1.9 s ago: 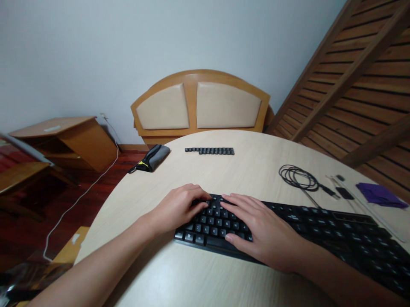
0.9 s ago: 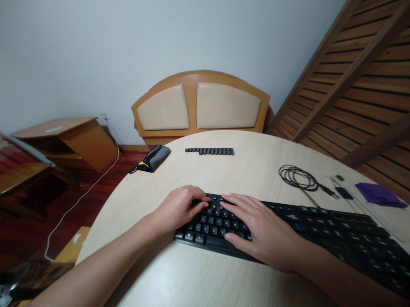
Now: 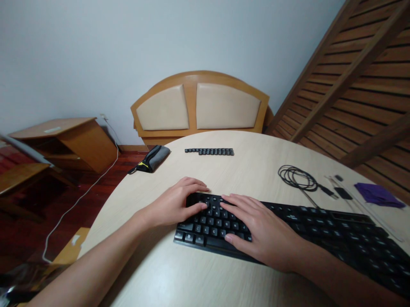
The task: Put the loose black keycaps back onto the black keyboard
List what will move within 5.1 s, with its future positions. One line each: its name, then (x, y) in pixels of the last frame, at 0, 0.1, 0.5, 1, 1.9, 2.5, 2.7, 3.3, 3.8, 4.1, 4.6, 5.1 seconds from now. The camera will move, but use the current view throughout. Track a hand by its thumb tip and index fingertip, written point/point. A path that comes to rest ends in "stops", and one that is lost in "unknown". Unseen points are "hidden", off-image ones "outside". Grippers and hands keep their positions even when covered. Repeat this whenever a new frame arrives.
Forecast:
black keycap: (201, 153) (201, 153) (201, 153) (201, 153) (200, 159) (214, 194) (213, 195) (213, 198) (211, 202) stops
left hand: (206, 206)/(212, 192) (207, 223)/(211, 187) (207, 246)/(212, 191) (207, 246)/(209, 192) (207, 245)/(209, 192) (207, 245)/(210, 191) (207, 244)/(211, 192) (208, 213)/(218, 198) (207, 209)/(210, 203) stops
right hand: (227, 236)/(220, 205) (227, 235)/(220, 205) (227, 235)/(220, 205) (212, 170)/(210, 165) (201, 161)/(200, 159) (214, 195)/(209, 192) (215, 197)/(209, 192) (215, 202)/(211, 200) (214, 206)/(211, 204) stops

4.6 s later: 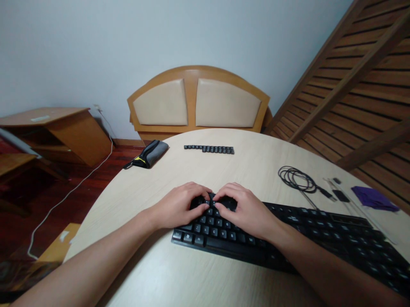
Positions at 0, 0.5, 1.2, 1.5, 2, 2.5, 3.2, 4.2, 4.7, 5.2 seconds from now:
black keycap: (204, 150) (204, 150) (204, 150) (204, 150) (204, 150) (204, 150) (204, 150) (204, 150) (198, 155) (208, 185)

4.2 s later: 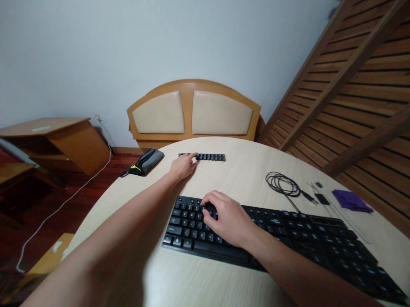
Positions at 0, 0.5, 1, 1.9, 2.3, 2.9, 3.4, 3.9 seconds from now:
black keycap: (197, 158) (191, 162) (197, 191) (203, 205) stops
left hand: (195, 163)/(197, 154) (191, 165)/(192, 163) (197, 193)/(198, 189) (204, 209)/(206, 204) (204, 206)/(208, 202) (203, 208)/(209, 203) (201, 210)/(207, 207) (201, 208)/(205, 206)
right hand: (207, 210)/(202, 207) (206, 210)/(202, 208) (210, 205)/(203, 204) (204, 238)/(210, 202) (208, 211)/(205, 204) (211, 206)/(205, 204) stops

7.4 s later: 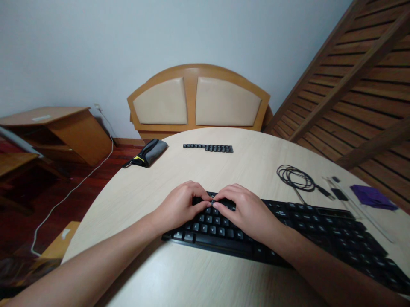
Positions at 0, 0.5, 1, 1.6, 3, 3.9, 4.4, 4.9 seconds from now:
black keycap: (207, 149) (207, 149) (207, 149) (207, 149) (207, 149) (209, 167) (221, 190) (219, 196)
left hand: (210, 203)/(213, 204) (210, 204)/(212, 201) (211, 204)/(212, 202) (210, 203)/(210, 206) (210, 198)/(211, 188) (212, 201)/(212, 190) (214, 205)/(216, 191) (213, 207)/(214, 198)
right hand: (215, 204)/(214, 204) (215, 204)/(213, 204) (215, 205)/(214, 204) (215, 204)/(215, 206) (212, 161)/(210, 156) (209, 167)/(209, 166) (223, 193)/(218, 190) (222, 196)/(216, 194)

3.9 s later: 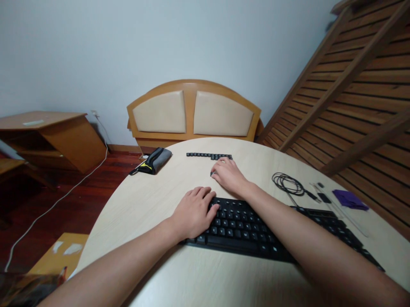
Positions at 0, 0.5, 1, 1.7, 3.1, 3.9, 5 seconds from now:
black keycap: (212, 174) (227, 195) (226, 201) (224, 205) stops
left hand: (218, 205)/(217, 196) (221, 209)/(221, 197) (220, 211)/(220, 203) (218, 209)/(220, 209) stops
right hand: (212, 175)/(212, 174) (229, 198)/(223, 195) (228, 201)/(222, 199) (229, 209)/(224, 205) (229, 210)/(224, 209) stops

